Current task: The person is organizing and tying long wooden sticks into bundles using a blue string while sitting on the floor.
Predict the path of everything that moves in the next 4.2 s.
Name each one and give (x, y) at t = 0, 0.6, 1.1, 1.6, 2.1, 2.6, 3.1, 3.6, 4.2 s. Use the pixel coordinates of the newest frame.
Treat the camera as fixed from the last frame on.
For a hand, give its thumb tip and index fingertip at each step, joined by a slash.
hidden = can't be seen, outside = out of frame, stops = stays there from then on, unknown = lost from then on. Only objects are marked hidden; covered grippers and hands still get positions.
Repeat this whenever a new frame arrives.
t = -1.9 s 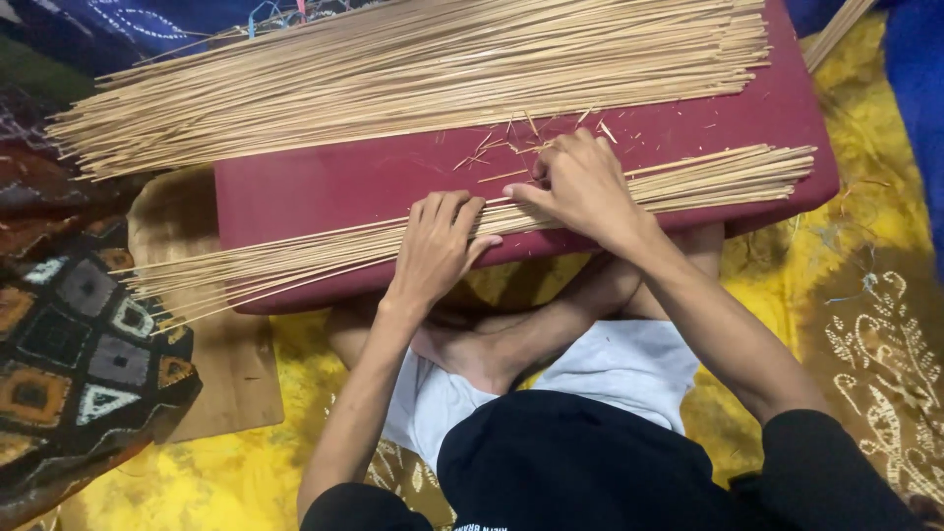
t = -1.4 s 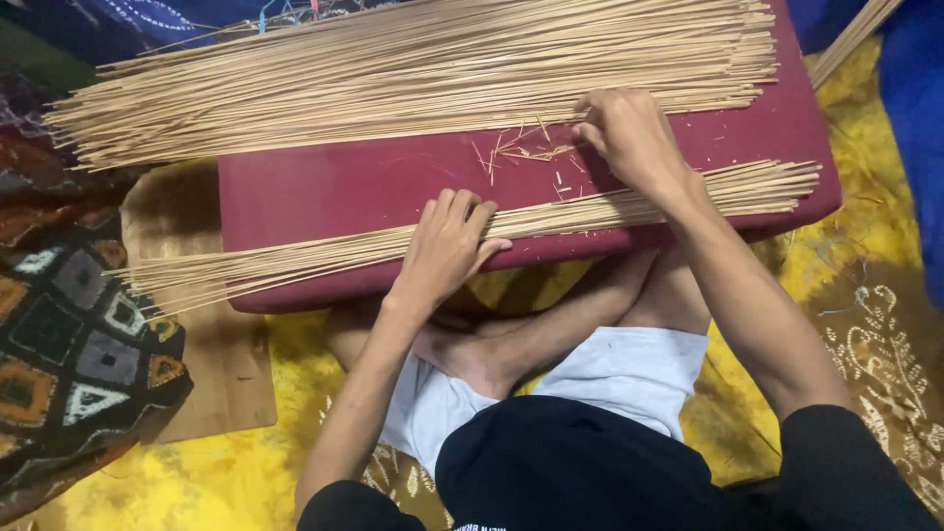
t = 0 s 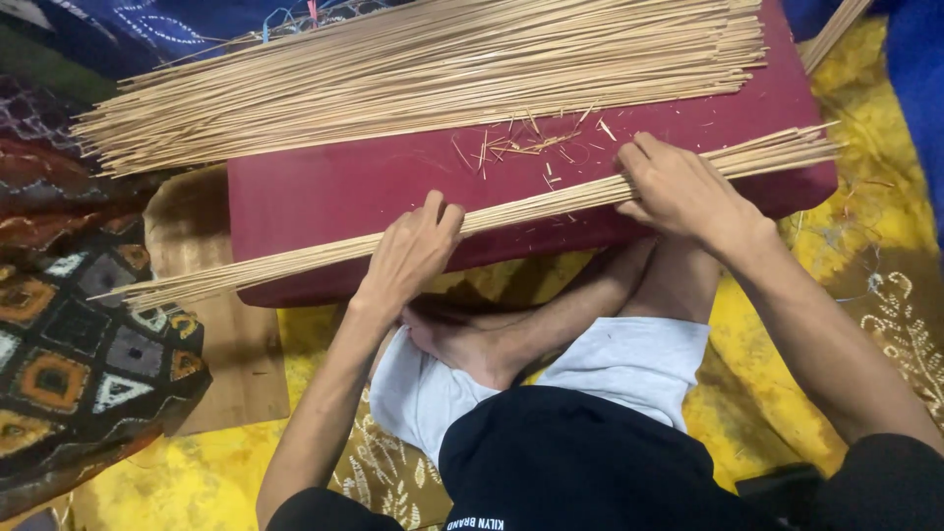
small bundle of long wooden sticks: (472, 223) (433, 226) (423, 223) (428, 224) (423, 226) (417, 222) stops
left hand: (458, 223)/(445, 219) (512, 195)/(513, 195) (537, 188)/(534, 193) (537, 180)/(530, 189) (560, 182)/(556, 190) (542, 181)/(540, 178) (541, 195)/(538, 185) (597, 204)/(549, 186) (599, 184)/(547, 185)
right hand: (626, 211)/(637, 174) (619, 185)/(621, 177) (646, 167)/(659, 175) (885, 72)/(786, 46) (806, 107)/(677, 76) (708, 179)/(728, 169) (711, 174)/(720, 161) (701, 167)/(715, 161) (696, 168)/(712, 160)

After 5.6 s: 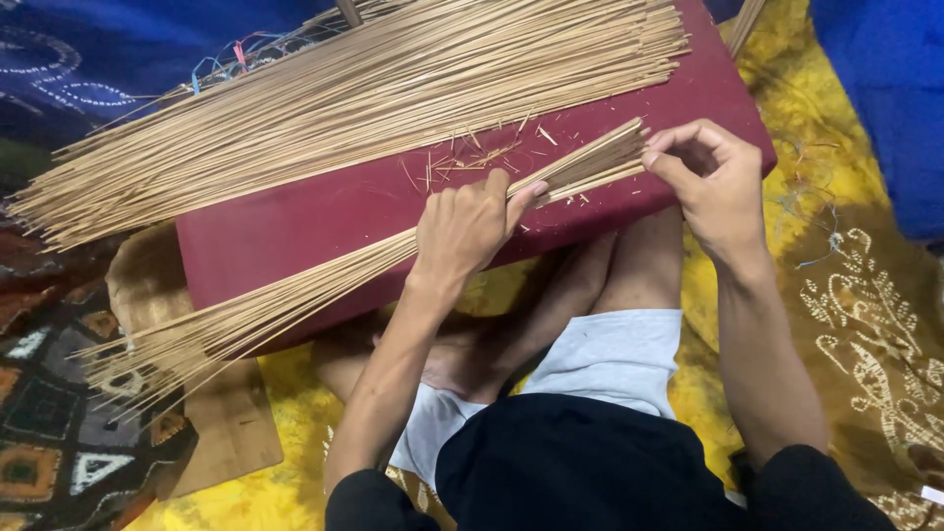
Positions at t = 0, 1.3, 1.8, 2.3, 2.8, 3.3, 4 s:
small bundle of long wooden sticks: (369, 261) (374, 261) (372, 266) (371, 269) (389, 241) (379, 251) (320, 275)
left hand: (540, 188)/(489, 205) (544, 198)/(500, 200) (566, 219)/(508, 212) (517, 210)/(505, 210) (370, 250)/(364, 236) (446, 233)/(417, 180) (437, 222)/(429, 227)
right hand: (649, 163)/(653, 153) (648, 149)/(655, 144) (692, 111)/(593, 83) (580, 185)/(606, 183) (602, 176)/(614, 174) (577, 181)/(585, 175) (582, 186)/(597, 180)

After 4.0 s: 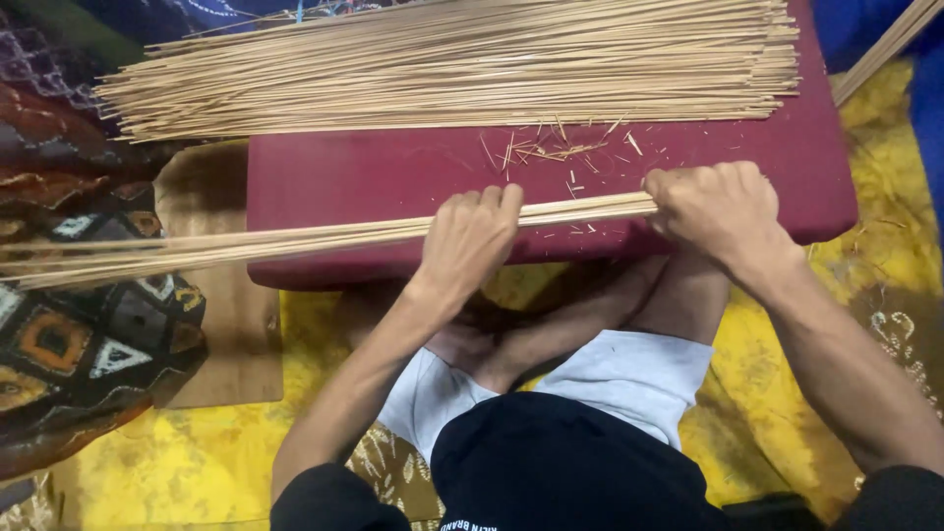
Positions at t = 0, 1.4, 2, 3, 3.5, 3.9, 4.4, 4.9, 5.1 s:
small bundle of long wooden sticks: (383, 230) (420, 231) (400, 245) (395, 254) (398, 262) (428, 252) (414, 271) (411, 263) (399, 252)
left hand: (513, 203)/(505, 206) (569, 184)/(538, 208) (571, 185)/(544, 210) (553, 185)/(542, 211) (552, 195)/(547, 210) (535, 212)/(537, 218) (552, 257)/(538, 259) (572, 272)/(550, 254) (564, 239)/(553, 225)
right hand: (661, 199)/(678, 196) (755, 206)/(762, 198) (745, 204)/(752, 188) (720, 205)/(718, 191) (732, 196)/(727, 188) (797, 164)/(766, 124) (763, 197)/(678, 142) (633, 251)/(678, 232) (641, 251)/(688, 231)

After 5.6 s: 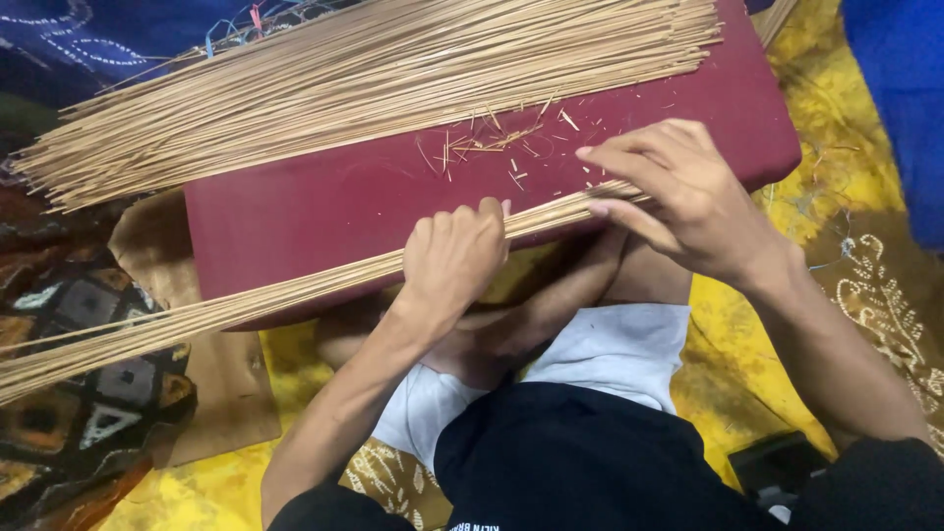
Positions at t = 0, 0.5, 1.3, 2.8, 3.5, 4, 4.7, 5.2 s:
small bundle of long wooden sticks: (325, 283) (323, 282) (338, 276) (347, 282) (367, 252) (317, 274) (305, 267) (305, 273)
left hand: (497, 204)/(477, 230) (499, 204)/(479, 228) (487, 205)/(467, 221) (485, 203)/(479, 209) (492, 222)/(481, 224) (480, 206)/(466, 217) (508, 194)/(505, 202) (504, 210)/(502, 216)
right hand: (599, 213)/(584, 163) (570, 210)/(565, 202) (656, 189)/(667, 167) (711, 147)/(692, 168) (791, 88)/(616, 70) (572, 203)/(562, 135) (583, 201)/(595, 186) (580, 231)/(568, 179)

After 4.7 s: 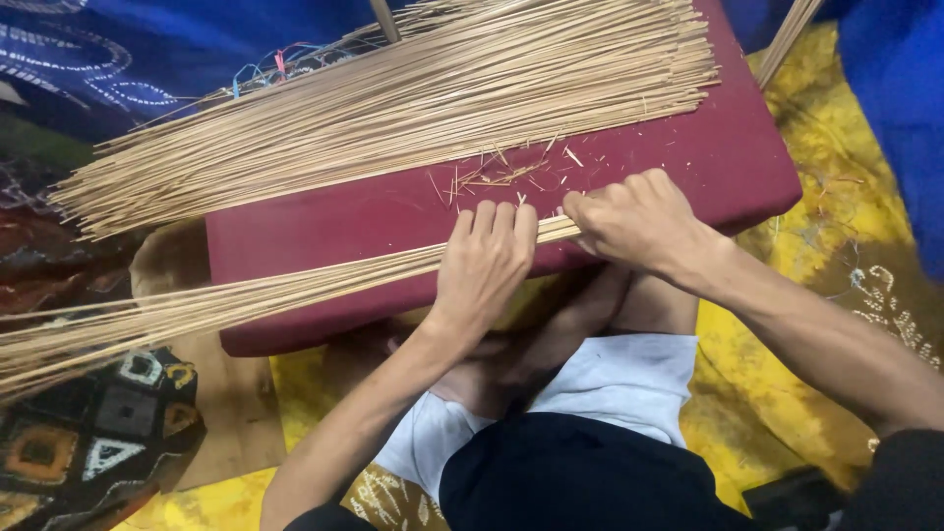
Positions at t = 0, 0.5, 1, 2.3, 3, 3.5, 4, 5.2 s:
small bundle of long wooden sticks: (317, 288) (318, 294) (338, 295) (286, 313) (290, 284) (295, 270) (302, 254) (315, 251)
blue string: (238, 78) (238, 78) (238, 78) (238, 78) (238, 78) (233, 78) (279, 67) (408, 184)
left hand: (512, 221)/(509, 229) (508, 236)/(507, 242) (532, 227)/(504, 249) (473, 250)/(474, 248) (374, 166)/(369, 173) (234, 88)/(222, 83) (280, 89)/(281, 87) (524, 234)/(519, 202)
right hand: (585, 227)/(596, 214) (581, 257)/(569, 207) (744, 130)/(618, 78) (554, 246)/(558, 231) (551, 234)/(570, 228) (555, 195)/(557, 177) (551, 194)/(558, 176) (556, 220)/(548, 162)

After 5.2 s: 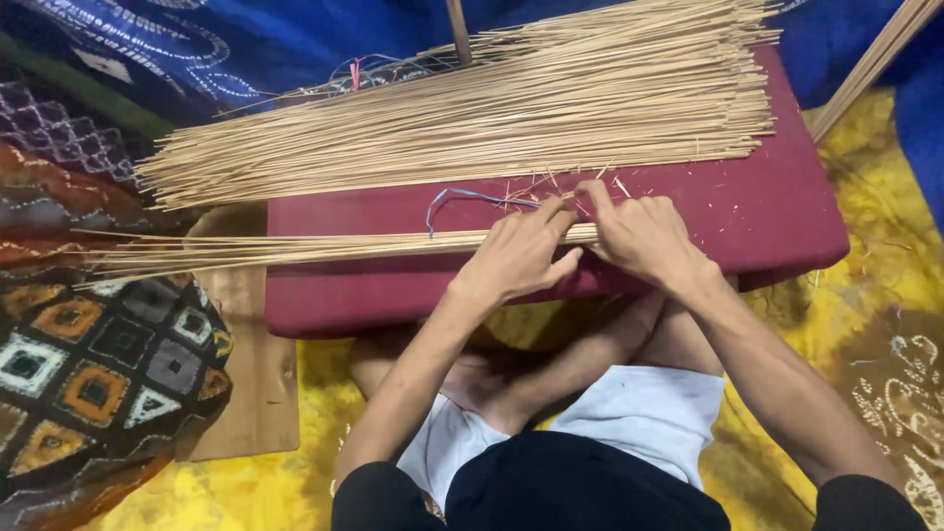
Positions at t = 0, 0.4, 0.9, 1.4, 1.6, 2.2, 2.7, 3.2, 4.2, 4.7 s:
small bundle of long wooden sticks: (369, 246) (383, 252) (387, 256) (394, 255) (393, 255) (381, 262) (388, 269) (408, 268) (423, 261) (427, 257)
blue string: (465, 193) (469, 198) (469, 198) (471, 200) (492, 214) (664, 212) (613, 191) (671, 198) (657, 235) (621, 253)
left hand: (569, 253)/(567, 222) (552, 227)/(554, 226) (543, 229)/(544, 232) (546, 227)/(545, 232) (545, 224)/(543, 229) (558, 223)/(551, 221) (592, 243)/(582, 223) (584, 228)/(580, 233) (641, 255)/(589, 228) (609, 214)/(575, 242)
right hand: (599, 243)/(597, 188) (603, 241)/(609, 204) (623, 222)/(595, 188) (586, 236)/(554, 205) (585, 218)/(575, 218) (645, 209)/(700, 183) (615, 208)/(639, 208) (763, 133)/(728, 169) (658, 254)/(641, 266) (641, 262)/(643, 300)

